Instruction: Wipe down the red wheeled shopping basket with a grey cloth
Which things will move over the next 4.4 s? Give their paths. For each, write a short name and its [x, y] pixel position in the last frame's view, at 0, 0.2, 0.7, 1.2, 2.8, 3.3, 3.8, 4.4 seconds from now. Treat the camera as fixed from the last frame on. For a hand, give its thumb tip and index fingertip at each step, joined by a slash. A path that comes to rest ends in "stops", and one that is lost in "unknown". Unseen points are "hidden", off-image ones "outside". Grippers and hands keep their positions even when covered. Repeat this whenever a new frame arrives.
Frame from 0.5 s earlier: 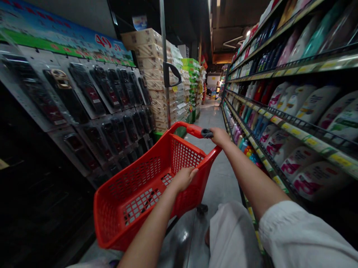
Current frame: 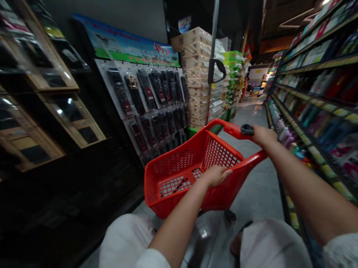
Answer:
grey cloth: [247, 130] [243, 138] [247, 135] [266, 137] [240, 159] [230, 165] [237, 175] [244, 168]
left hand: [232, 171]/[228, 178] [233, 171]/[229, 176] [233, 171]/[229, 178] [230, 164]/[225, 172] [230, 158]/[226, 169] [224, 154]/[224, 166] [226, 154]/[221, 168] [233, 160]/[223, 169]
right hand: [252, 134]/[252, 133] [252, 141]/[245, 138] [254, 139]/[248, 135] [263, 137]/[261, 133] [240, 164]/[236, 152] [237, 170]/[226, 160] [236, 178]/[236, 168] [240, 165]/[242, 162]

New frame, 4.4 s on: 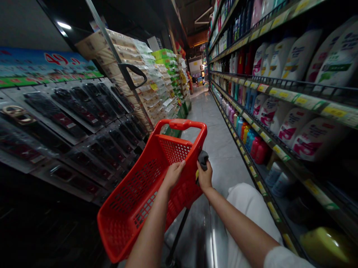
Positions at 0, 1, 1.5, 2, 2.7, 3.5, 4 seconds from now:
red wheeled shopping basket: [155, 186] [156, 181] [155, 179] [157, 178] [159, 176] [156, 181] [154, 182]
grey cloth: [203, 160] [188, 164] [193, 157] [190, 160] [207, 152] [199, 160] [199, 158]
left hand: [187, 161]/[184, 172] [186, 153]/[185, 163] [181, 164]/[185, 169] unknown
right hand: [198, 160]/[200, 155] [193, 163]/[187, 155] [197, 161]/[189, 155] [195, 164]/[186, 158] [205, 156]/[206, 145] [197, 164]/[199, 154] [198, 162]/[198, 154]

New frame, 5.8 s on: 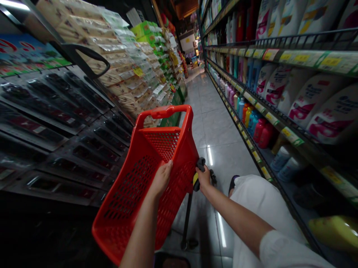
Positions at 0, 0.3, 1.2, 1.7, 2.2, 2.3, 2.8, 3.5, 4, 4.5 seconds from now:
grey cloth: [200, 167] [195, 159] [188, 164] [180, 176] [192, 162] [192, 162] [178, 178] [186, 149] [185, 148] [187, 151]
left hand: [174, 161]/[179, 171] [174, 159]/[182, 166] [173, 159]/[180, 163] [172, 158]/[180, 161] stops
right hand: [196, 167]/[197, 165] [193, 163]/[193, 157] [190, 170]/[185, 161] [183, 181]/[173, 176] [194, 169]/[189, 157] [194, 168]/[190, 156] [183, 180]/[172, 176] [189, 155]/[183, 143] [188, 154]/[182, 142] [188, 155]/[184, 146]

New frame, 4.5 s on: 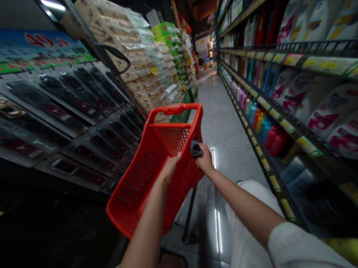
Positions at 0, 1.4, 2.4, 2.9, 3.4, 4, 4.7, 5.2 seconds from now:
red wheeled shopping basket: [158, 167] [158, 168] [158, 168] [160, 169] [159, 167] [163, 162] [163, 163] [159, 166]
grey cloth: [196, 150] [193, 145] [190, 143] [192, 143] [187, 154] [181, 172] [176, 183] [186, 154]
left hand: [183, 153]/[189, 157] [182, 152]/[187, 156] [178, 149]/[186, 156] [173, 159]/[183, 163] [170, 173]/[178, 172] [170, 166]/[181, 164] [166, 166]/[180, 166] [171, 156]/[179, 162]
right hand: [197, 154]/[193, 144] [199, 150]/[189, 139] [199, 148]/[186, 136] [201, 146]/[189, 134] [193, 160]/[181, 150] [190, 175]/[175, 166] [185, 183]/[169, 178] [190, 158]/[183, 147]

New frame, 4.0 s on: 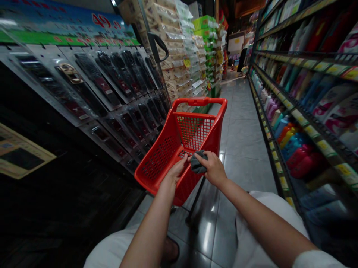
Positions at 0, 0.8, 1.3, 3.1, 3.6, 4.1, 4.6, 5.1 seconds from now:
grey cloth: [198, 162] [192, 171] [206, 147] [201, 159] [207, 152] [212, 151] [202, 156] [217, 162]
left hand: [189, 154]/[199, 156] [185, 153]/[198, 157] [192, 145]/[198, 152] [197, 148]/[201, 149] [197, 149]/[198, 146] [199, 149]/[198, 148] [202, 151]/[199, 147] [200, 153]/[197, 148]
right hand: [206, 168]/[193, 155] [200, 174]/[186, 165] [209, 152]/[204, 140] [204, 166]/[204, 151] [205, 159]/[207, 148] [211, 157]/[213, 147] [201, 162]/[202, 151] [215, 162]/[215, 160]

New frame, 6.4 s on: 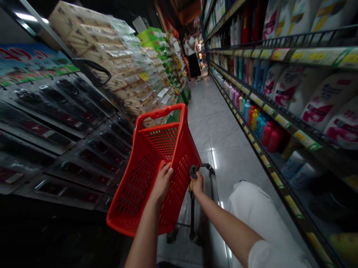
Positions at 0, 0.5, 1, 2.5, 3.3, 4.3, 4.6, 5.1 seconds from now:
red wheeled shopping basket: [154, 170] [147, 174] [149, 171] hidden [160, 160] stops
grey cloth: [193, 173] [188, 166] [180, 167] [179, 168] [182, 194] [196, 172] [187, 168] [200, 164]
left hand: [175, 167]/[176, 162] [170, 174]/[172, 163] [166, 171]/[171, 165] unknown
right hand: [190, 173]/[190, 170] [186, 169]/[184, 165] [178, 173]/[179, 164] [178, 173]/[180, 163] [182, 202]/[179, 188] [193, 174]/[193, 166] [189, 172]/[186, 161] [197, 165]/[198, 164]

